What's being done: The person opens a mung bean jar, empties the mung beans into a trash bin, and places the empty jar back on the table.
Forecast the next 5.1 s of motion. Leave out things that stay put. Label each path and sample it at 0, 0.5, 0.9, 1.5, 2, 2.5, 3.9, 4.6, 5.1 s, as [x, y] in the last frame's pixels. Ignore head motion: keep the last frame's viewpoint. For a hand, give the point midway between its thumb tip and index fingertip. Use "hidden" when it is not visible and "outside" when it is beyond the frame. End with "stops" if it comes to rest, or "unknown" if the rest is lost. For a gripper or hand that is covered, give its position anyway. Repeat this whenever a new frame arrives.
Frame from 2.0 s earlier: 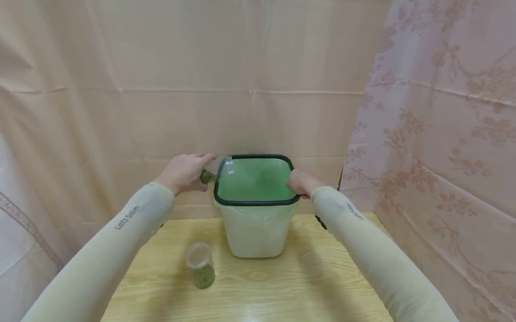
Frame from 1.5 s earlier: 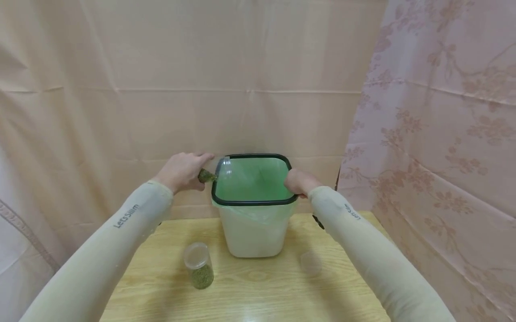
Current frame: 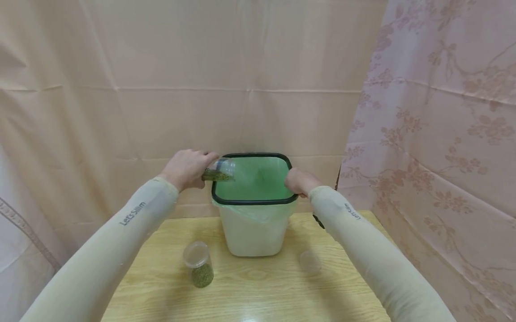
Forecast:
clear plastic jar: [218, 169] [223, 171] [224, 171] [225, 171] [226, 172] [226, 172] [227, 172] stops
left hand: [211, 171] [215, 174] [215, 174] [216, 174] [215, 174] [216, 174] [215, 171] [218, 167] [225, 164]

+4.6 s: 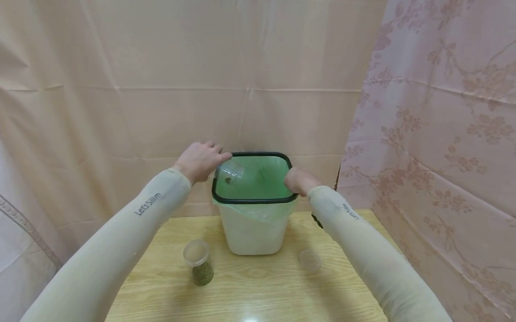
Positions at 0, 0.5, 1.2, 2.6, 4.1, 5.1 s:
clear plastic jar: [229, 170] [231, 172] [231, 172] [230, 173] [223, 173] [214, 179]
left hand: [218, 165] [225, 162] [224, 163] [226, 162] [216, 170] [207, 178]

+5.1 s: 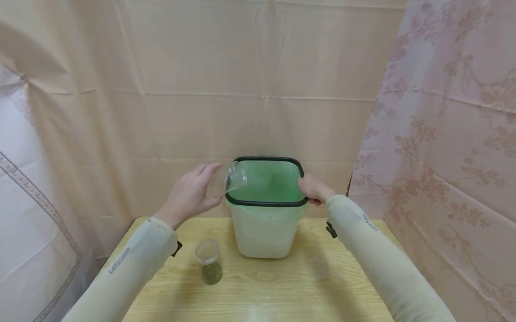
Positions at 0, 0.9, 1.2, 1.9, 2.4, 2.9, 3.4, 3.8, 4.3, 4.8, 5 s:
clear plastic jar: [228, 181] [223, 187] [218, 186] [211, 189] [209, 196] [200, 204] [194, 218] [195, 226] [199, 233] stops
left hand: [221, 180] [221, 189] [221, 187] [215, 192] [212, 200] [203, 204] [197, 219] [200, 225] [200, 235] stops

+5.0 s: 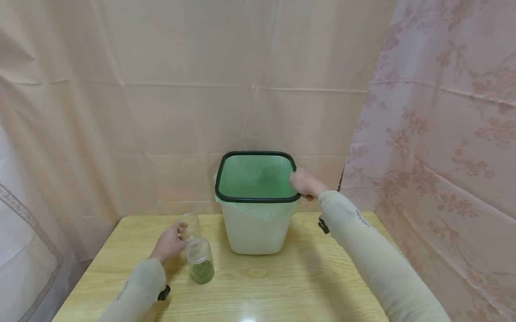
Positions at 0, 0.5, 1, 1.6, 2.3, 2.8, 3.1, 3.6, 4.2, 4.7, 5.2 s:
left hand: [190, 234] [191, 234] [187, 230] [180, 234] [182, 233] [188, 238] [191, 247] [195, 259] [202, 259] [205, 258] [206, 260]
right hand: [295, 181] [294, 180] [291, 175] [299, 174] [297, 184] [285, 208] [275, 221] [263, 231] [262, 235] [260, 239] [258, 242]

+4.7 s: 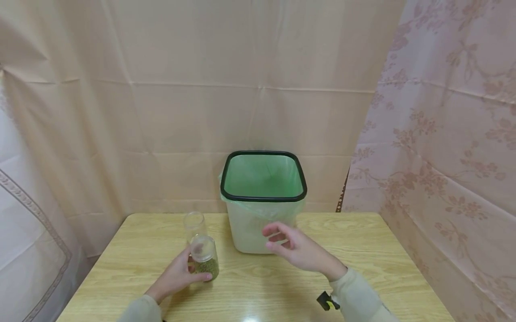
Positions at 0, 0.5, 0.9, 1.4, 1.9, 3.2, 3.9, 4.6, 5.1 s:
clear plastic jar of mung beans: [205, 261] [205, 261] [205, 261] [206, 261] [208, 258] [227, 260] [241, 259] [248, 258] [248, 258]
clear screw-top jar lid: [202, 248] [203, 248] [203, 247] [202, 247] [206, 246] [235, 250] [257, 251] [267, 253] [267, 255]
left hand: [209, 257] [211, 259] [212, 259] [212, 259] [214, 256] [231, 264] [241, 261] [246, 259] [244, 255]
right hand: [266, 239] [264, 242] [263, 244] [260, 245] [258, 246] [242, 252] [255, 249] [262, 248] [265, 245]

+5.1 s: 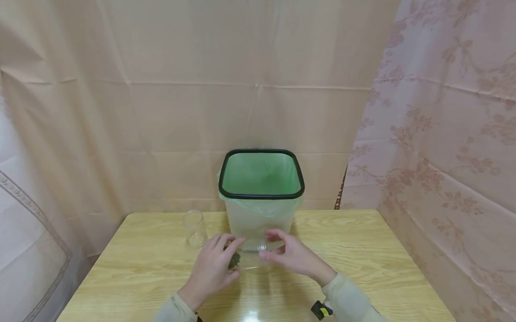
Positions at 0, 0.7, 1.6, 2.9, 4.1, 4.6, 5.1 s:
right hand: [264, 242] [262, 245] [258, 253] [259, 249] [262, 240] [264, 242] [261, 248]

